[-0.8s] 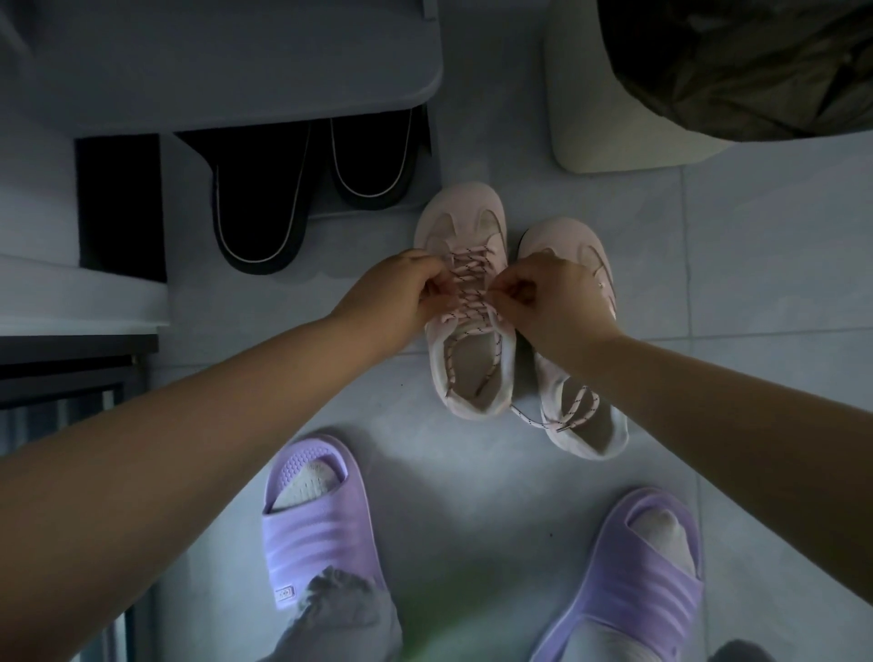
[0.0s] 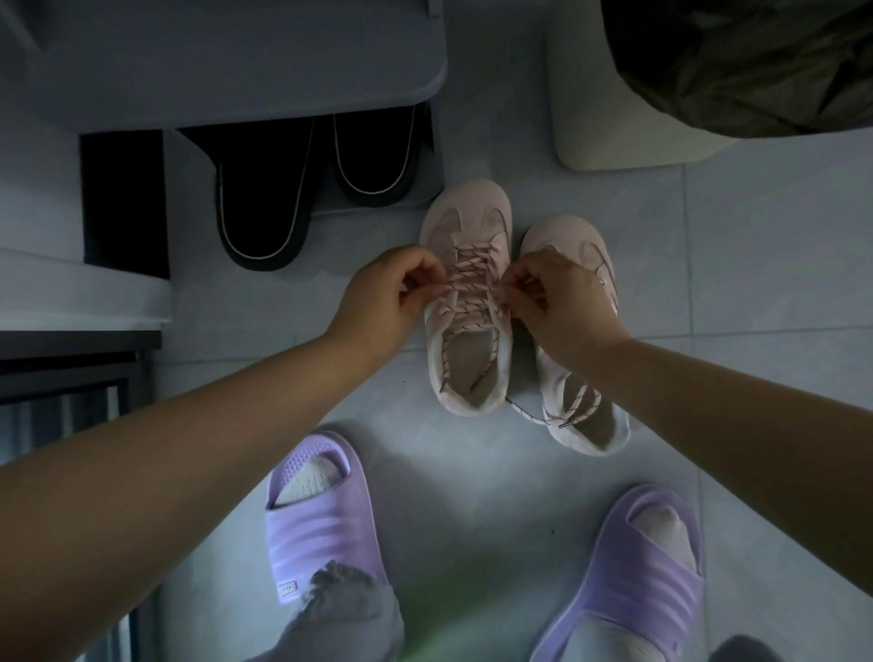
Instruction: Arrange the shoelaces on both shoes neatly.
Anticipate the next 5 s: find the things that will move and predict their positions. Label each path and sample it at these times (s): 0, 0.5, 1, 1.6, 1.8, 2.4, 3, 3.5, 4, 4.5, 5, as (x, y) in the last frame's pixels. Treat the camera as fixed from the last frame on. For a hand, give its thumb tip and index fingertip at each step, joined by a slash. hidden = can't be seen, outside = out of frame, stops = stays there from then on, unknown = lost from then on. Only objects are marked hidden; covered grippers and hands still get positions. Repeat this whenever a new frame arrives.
pink sneaker: (468, 295) (466, 295) (463, 295) (463, 309) (464, 312) (463, 313) (463, 314) (462, 314) (461, 314) (477, 324) (465, 308)
pink sneaker: (577, 336) (577, 336) (577, 336) (577, 336) (577, 336) (577, 336) (577, 336) (577, 336) (577, 336) (577, 336) (551, 312)
left hand: (441, 285)/(441, 280) (437, 293)/(425, 291) (463, 320)/(457, 311) (472, 306)/(473, 297) (461, 290)/(470, 276) (458, 349)/(435, 261) (454, 347)/(425, 272) (468, 355)/(431, 276) (475, 358)/(421, 274) (479, 365)/(439, 270) (450, 345)/(416, 297)
right hand: (504, 285)/(500, 282) (501, 291)/(503, 292) (474, 341)/(469, 310) (482, 313)/(481, 316) (488, 297)/(486, 297) (507, 387)/(485, 370) (472, 370)/(474, 371) (474, 373)/(475, 384) (496, 358)/(490, 355) (513, 351)/(519, 346) (579, 358)/(581, 317)

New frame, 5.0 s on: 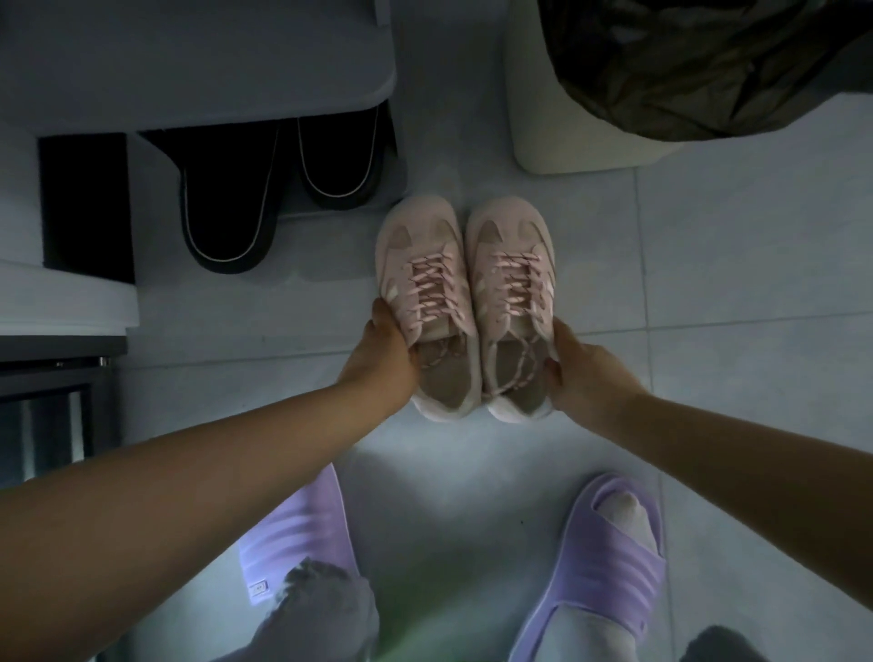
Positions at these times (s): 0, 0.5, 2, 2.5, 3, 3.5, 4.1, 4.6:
pink sneaker: (431, 307) (417, 300) (417, 303) (418, 304) (417, 304) (404, 212) hidden hidden
pink sneaker: (513, 308) (505, 303) (502, 302) (501, 302) (502, 303) (808, 159) hidden hidden
left hand: (417, 343)/(384, 297) (420, 351)/(368, 283) (420, 349)/(364, 301) (426, 341)/(375, 292) (404, 332)/(368, 284) unknown
right hand: (541, 352)/(542, 313) (512, 359)/(556, 302) (457, 355)/(480, 373) (457, 340)/(480, 340) (453, 337)/(471, 321) (558, 412)/(588, 352) unknown

